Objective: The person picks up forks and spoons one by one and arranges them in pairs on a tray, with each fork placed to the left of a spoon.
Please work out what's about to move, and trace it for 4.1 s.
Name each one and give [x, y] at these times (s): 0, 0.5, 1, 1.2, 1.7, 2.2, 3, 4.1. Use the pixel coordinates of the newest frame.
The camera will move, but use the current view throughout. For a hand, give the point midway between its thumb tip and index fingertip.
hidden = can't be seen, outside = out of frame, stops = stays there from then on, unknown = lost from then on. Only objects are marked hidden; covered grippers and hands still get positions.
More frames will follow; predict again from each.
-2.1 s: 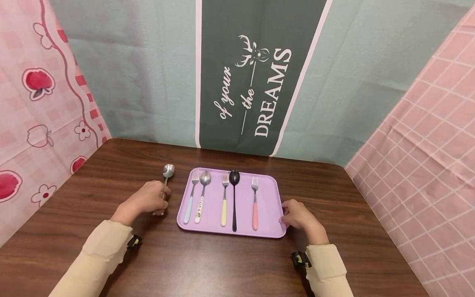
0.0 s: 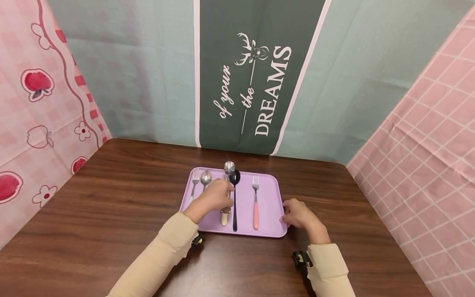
metal spoon: [228, 186] [240, 189] [248, 193] [252, 194] [258, 195] [265, 199] stops
left hand: [235, 199] [248, 201] [254, 210] [261, 210] [269, 208] [275, 211] [274, 218] [272, 217]

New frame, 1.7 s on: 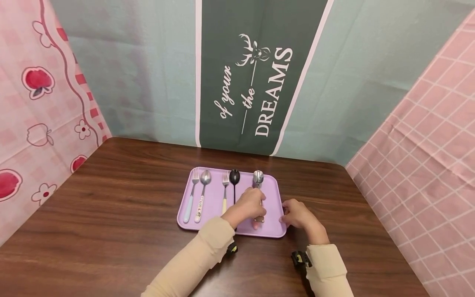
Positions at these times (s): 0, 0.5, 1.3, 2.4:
left hand: [269, 208] [275, 211] [274, 218] [272, 217]

